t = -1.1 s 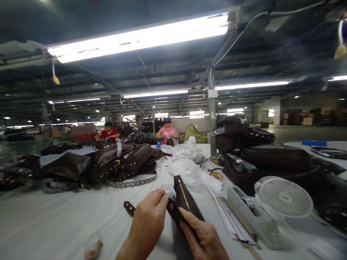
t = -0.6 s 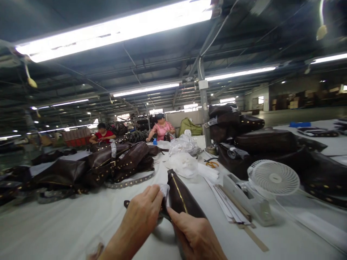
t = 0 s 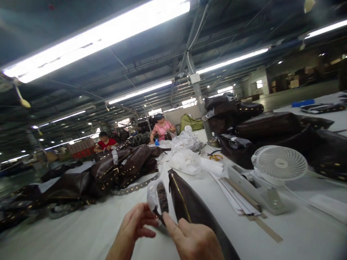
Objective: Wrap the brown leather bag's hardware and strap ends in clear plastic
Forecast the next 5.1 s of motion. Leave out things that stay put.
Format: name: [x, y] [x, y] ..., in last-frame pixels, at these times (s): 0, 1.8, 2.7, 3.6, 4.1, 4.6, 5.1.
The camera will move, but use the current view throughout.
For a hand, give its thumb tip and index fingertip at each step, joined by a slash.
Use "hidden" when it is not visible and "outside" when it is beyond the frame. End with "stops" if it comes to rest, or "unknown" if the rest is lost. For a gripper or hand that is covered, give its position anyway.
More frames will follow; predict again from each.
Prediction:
brown leather bag with studded strap: [187, 213] [182, 207] [180, 211] [178, 213] [178, 211] stops
clear plastic strap sleeve: [155, 195] [150, 195] [166, 190] [169, 192] [164, 194] [161, 190] [164, 189]
left hand: [145, 204]/[153, 208] [167, 188]/[178, 189] [168, 204]/[173, 203] [163, 203]/[169, 205] [162, 207]/[168, 212] [162, 203]/[167, 208] [162, 203]/[167, 209]
right hand: [175, 232]/[165, 215] [187, 208]/[176, 199] [188, 210]/[181, 202] unknown

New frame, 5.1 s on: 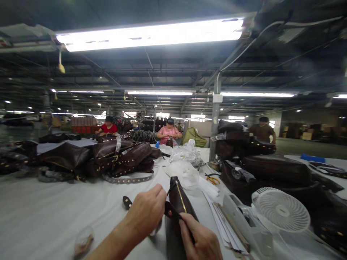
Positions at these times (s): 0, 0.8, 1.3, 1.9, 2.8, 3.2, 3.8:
brown leather bag with studded strap: [177, 215] [176, 221] [176, 220] [177, 223] [183, 221] [180, 221] [175, 231]
clear plastic strap sleeve: [170, 192] [175, 193] [174, 194] [177, 196] [170, 193] [168, 190] [167, 195]
left hand: [165, 204]/[168, 211] [163, 203]/[169, 204] [167, 204]/[173, 210] [169, 209]/[172, 218] [185, 217]/[185, 202] [181, 209]/[187, 208] unknown
right hand: [181, 223]/[175, 221] [182, 212]/[177, 210] [181, 215]/[176, 215] [183, 208]/[183, 207] [187, 201]/[180, 198] [184, 198]/[182, 205] [181, 226]/[180, 236]

